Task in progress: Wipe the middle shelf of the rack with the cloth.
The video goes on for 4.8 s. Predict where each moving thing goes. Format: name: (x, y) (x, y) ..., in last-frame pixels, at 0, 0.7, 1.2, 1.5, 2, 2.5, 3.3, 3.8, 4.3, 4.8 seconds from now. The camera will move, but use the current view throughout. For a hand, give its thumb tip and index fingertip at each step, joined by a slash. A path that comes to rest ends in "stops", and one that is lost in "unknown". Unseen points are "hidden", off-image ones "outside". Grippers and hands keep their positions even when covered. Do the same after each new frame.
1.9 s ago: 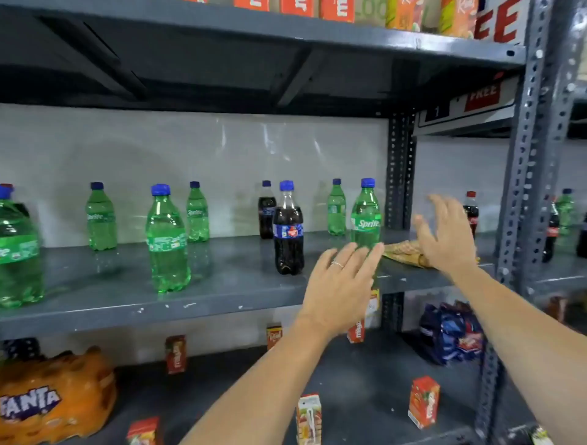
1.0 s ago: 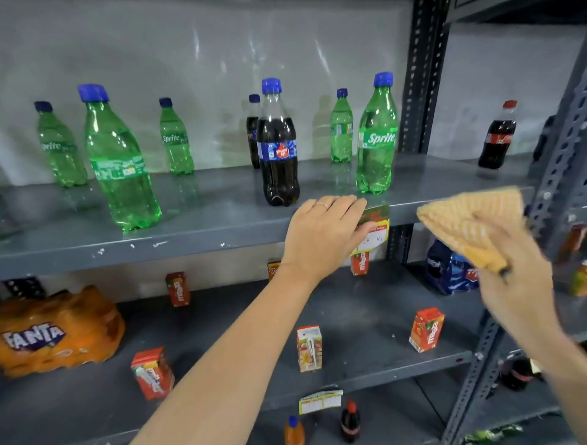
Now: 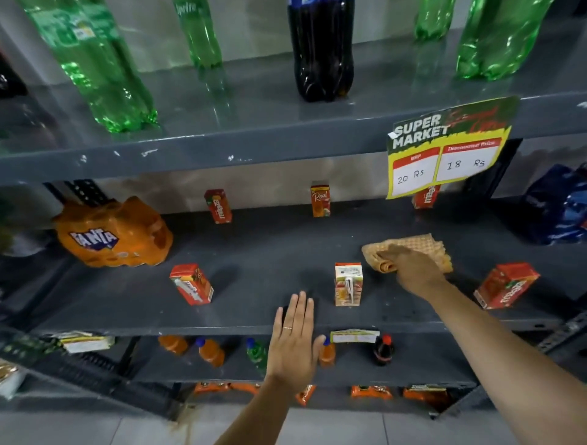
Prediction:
yellow checkered cloth: (406, 253) (410, 254) (437, 321) (441, 231) (429, 302) (434, 301) (264, 234) (255, 317) (249, 265) (235, 275)
left hand: (320, 335)/(306, 303) (318, 333)/(307, 304) (319, 334)/(307, 302) (320, 334)/(307, 302) (320, 332)/(305, 301) (322, 335)/(306, 301) (223, 353)/(223, 318) (225, 351)/(223, 318) (211, 351)/(203, 321) (217, 356)/(204, 319)
right hand: (406, 271)/(381, 250) (405, 266)/(386, 250) (429, 306)/(408, 296) (431, 228)/(422, 219) (430, 329)/(400, 297) (434, 314)/(406, 290) (278, 238)/(269, 232) (271, 339)/(239, 323) (248, 286)/(233, 269) (268, 285)/(244, 265)

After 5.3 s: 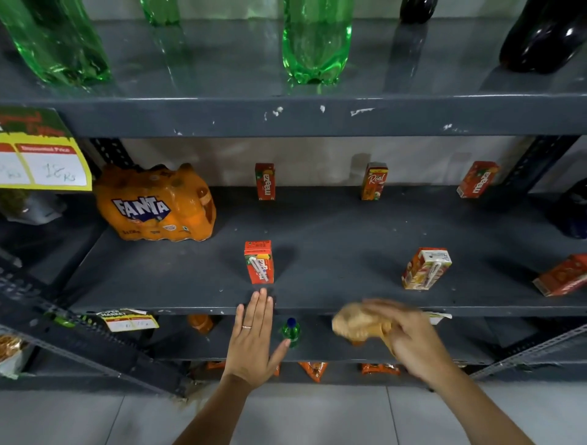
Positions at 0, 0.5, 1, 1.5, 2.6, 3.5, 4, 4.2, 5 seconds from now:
yellow checkered cloth: (362, 325) (360, 302) (345, 233) (311, 320) (159, 265) (177, 232) (163, 311) (195, 244) (198, 298)
left hand: (287, 335)/(268, 298) (324, 333)/(312, 298) (210, 314)/(194, 287) (172, 323)/(164, 293) (141, 335)/(126, 300) (139, 335)/(123, 300) (140, 340)/(123, 299) (142, 341)/(123, 298) (136, 311)/(131, 282)
right hand: (390, 331)/(356, 305) (364, 316)/(335, 301) (357, 243)/(337, 225) (319, 325)/(304, 317) (169, 253)/(153, 258) (192, 227)/(178, 218) (183, 296)/(158, 299) (196, 243)/(183, 238) (205, 306)/(181, 301)

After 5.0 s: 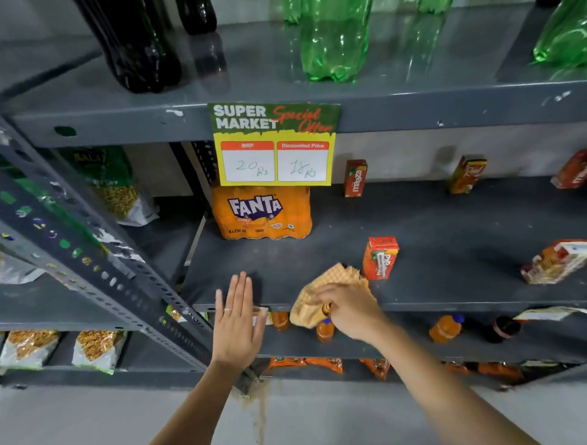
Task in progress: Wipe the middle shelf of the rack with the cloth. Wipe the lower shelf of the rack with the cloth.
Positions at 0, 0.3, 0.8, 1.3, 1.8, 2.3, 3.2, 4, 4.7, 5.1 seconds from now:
yellow checkered cloth: (328, 294) (373, 225) (349, 210) (335, 201) (328, 228) (372, 213) (386, 188) (444, 250) (397, 314) (394, 344)
left hand: (263, 307)/(250, 280) (314, 272)/(306, 248) (317, 273)/(308, 250) (317, 274)/(308, 250) (319, 272)/(308, 251) (318, 274)/(308, 252) (318, 275)/(310, 250) (319, 273)/(309, 249) (319, 275)/(309, 250) (315, 275)/(309, 259)
right hand: (339, 302)/(309, 297) (375, 208)/(366, 206) unknown

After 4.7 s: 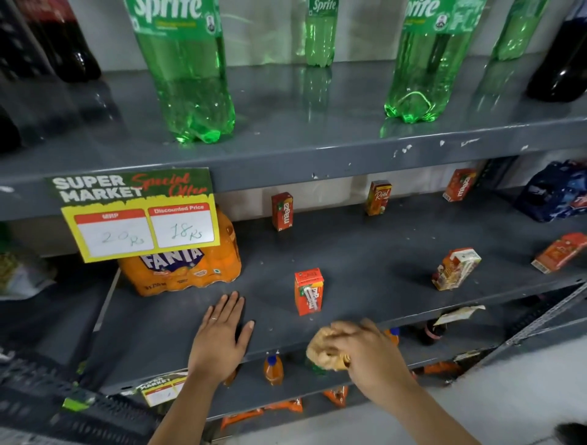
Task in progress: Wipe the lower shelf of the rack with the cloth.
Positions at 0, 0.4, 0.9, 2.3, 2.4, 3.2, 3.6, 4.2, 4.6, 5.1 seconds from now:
yellow checkered cloth: (328, 350) (332, 381) (386, 328) (426, 231) (407, 220) (422, 227) (456, 242) (445, 230) (458, 218) (530, 291)
left hand: (249, 321)/(239, 294) (245, 322)/(241, 303) (361, 359)/(360, 344) (366, 277)/(340, 265) (366, 276)/(340, 265) (369, 278)/(341, 265) (392, 256)/(378, 237) (396, 259)/(382, 245) (398, 260)/(381, 246) (391, 261)/(381, 245)
right hand: (350, 349)/(318, 333) (345, 365)/(334, 362) (391, 321)/(373, 318) (435, 223)/(413, 227) (417, 210)/(395, 214) (432, 219)/(416, 221) (463, 243)/(452, 241) (447, 237)/(430, 230) (473, 214)/(458, 209) (530, 308)/(507, 305)

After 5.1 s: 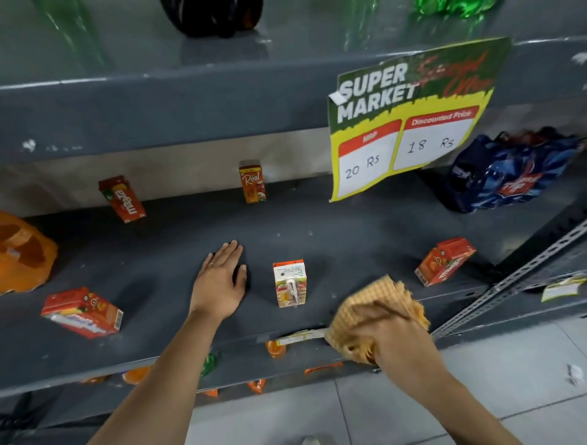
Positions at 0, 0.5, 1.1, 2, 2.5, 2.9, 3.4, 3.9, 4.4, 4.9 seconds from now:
yellow checkered cloth: (374, 317) (354, 258) (357, 268) (412, 237) (457, 248) (464, 264) (469, 289) (497, 324) (518, 372) hidden
left hand: (241, 265)/(237, 243) (240, 266)/(237, 244) (245, 272)/(242, 252) (382, 287)/(363, 272) (382, 288)/(360, 269) (388, 287)/(363, 262) (382, 290)/(360, 275) (384, 288)/(360, 271) (383, 287)/(360, 272) (489, 332)/(500, 291)
right hand: (367, 339)/(344, 333) (355, 274)/(339, 261) (359, 286)/(341, 277) (431, 225)/(404, 233) (439, 234)/(445, 237) (461, 244)/(461, 251) (473, 272)/(463, 276) (500, 282)/(488, 279) (546, 362)/(552, 367) unknown

